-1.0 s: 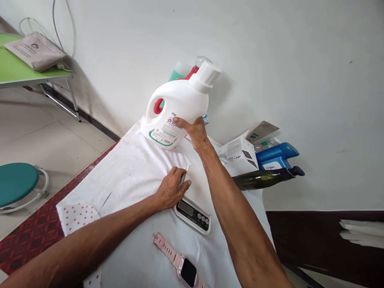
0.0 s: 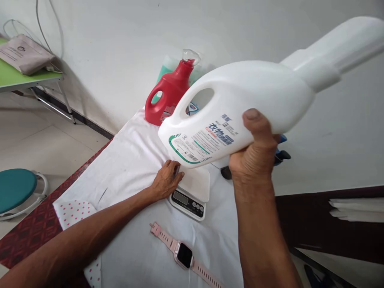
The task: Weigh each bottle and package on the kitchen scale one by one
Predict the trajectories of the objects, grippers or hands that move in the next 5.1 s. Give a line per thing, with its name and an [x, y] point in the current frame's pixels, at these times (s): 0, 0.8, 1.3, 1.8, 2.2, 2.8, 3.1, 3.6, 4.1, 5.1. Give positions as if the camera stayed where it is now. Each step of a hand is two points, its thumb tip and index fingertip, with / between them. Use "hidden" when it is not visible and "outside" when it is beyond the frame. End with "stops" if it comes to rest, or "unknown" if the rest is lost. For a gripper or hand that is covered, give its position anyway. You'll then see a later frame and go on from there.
large white detergent jug: [240, 108] [248, 159] [245, 154] [245, 154] [245, 154] [245, 154] [245, 154] [242, 152] [246, 152] [299, 201]
left hand: [181, 173]/[181, 169] [175, 169]/[179, 163] [178, 171]/[181, 163] [182, 172]/[182, 163] [182, 172]/[182, 163] [182, 172]/[182, 164] [183, 173]/[182, 163] stops
right hand: [245, 112]/[256, 92] [259, 166]/[269, 156] [252, 204]/[231, 203] [229, 199]/[220, 203] [224, 199]/[219, 203] [224, 200]/[220, 204] [223, 200]/[219, 203] [239, 176]/[255, 156] [243, 167]/[254, 155] [279, 207]/[298, 204]

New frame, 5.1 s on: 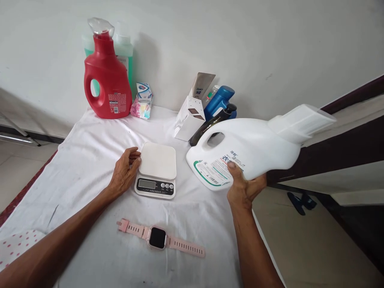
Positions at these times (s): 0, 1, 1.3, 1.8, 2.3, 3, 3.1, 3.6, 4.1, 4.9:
large white detergent jug: [246, 149] [244, 137] stops
left hand: [140, 158]/[138, 150] [132, 145]/[130, 138] [142, 112]/[138, 103] [145, 124]/[143, 110] [67, 274]/[72, 268] unknown
right hand: [228, 161]/[245, 152] [189, 156]/[185, 156] [192, 155]/[186, 155] [192, 154]/[186, 155] [193, 156]/[184, 159] [192, 154]/[184, 156] [192, 154]/[184, 156] [190, 154]/[183, 157] stops

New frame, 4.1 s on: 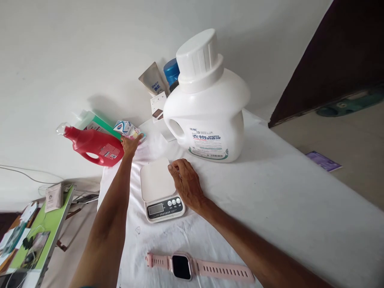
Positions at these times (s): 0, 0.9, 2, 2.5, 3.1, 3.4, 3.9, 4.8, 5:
white and blue soap box: [124, 128] hidden [143, 175] [163, 205] [155, 189] [156, 179] stops

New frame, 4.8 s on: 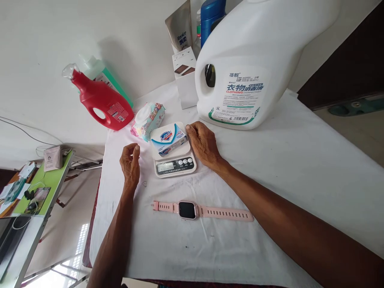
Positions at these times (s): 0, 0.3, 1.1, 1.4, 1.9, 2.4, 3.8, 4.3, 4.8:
white and blue soap box: [169, 139] [170, 137] [154, 110] [158, 84] [177, 40] [181, 55] stops
pink and teal wet wipes pack: [148, 121] [148, 121] [148, 121] [148, 121] [148, 121] [148, 121] [166, 143] [167, 140] [163, 144]
left hand: [137, 146]/[138, 146] [172, 150]/[161, 132] [157, 113]/[148, 110] [162, 80]/[153, 86] [181, 40]/[166, 44] [173, 61]/[154, 64] [168, 150]/[154, 137] [167, 148]/[156, 134] [131, 144]/[139, 148]
right hand: [187, 123]/[190, 134] [187, 123]/[190, 134] [189, 123]/[190, 133] [189, 123]/[189, 133] [189, 123]/[187, 132] [189, 123]/[188, 132] [196, 119]/[192, 133] [191, 121]/[193, 134] [191, 120]/[193, 133]

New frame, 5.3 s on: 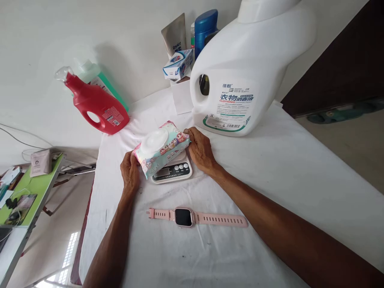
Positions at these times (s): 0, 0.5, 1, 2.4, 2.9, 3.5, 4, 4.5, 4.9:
pink and teal wet wipes pack: [160, 148] [161, 149] [159, 149] [170, 145] [300, 159] [271, 153] stops
red detergent bottle: [100, 106] [100, 106] [100, 106] [100, 106] [100, 106] [100, 106] [101, 109] [92, 126] [55, 136]
left hand: [133, 152]/[139, 159] [137, 152]/[141, 158] [121, 151]/[129, 150] [174, 163]/[150, 137] [301, 179]/[281, 138] [146, 116]/[134, 107] [87, 111]/[93, 122] [84, 126]/[89, 145] [25, 147]/[50, 177]

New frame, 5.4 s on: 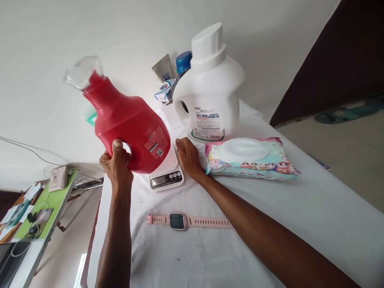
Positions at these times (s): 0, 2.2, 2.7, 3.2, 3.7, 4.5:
red detergent bottle: [131, 130] [137, 134] [137, 134] [137, 134] [137, 135] [144, 136]
left hand: [116, 138]/[117, 159] [127, 163]/[130, 174] [127, 163]/[130, 174] [108, 158]/[122, 155] [122, 141]/[131, 153] [126, 142]/[129, 162]

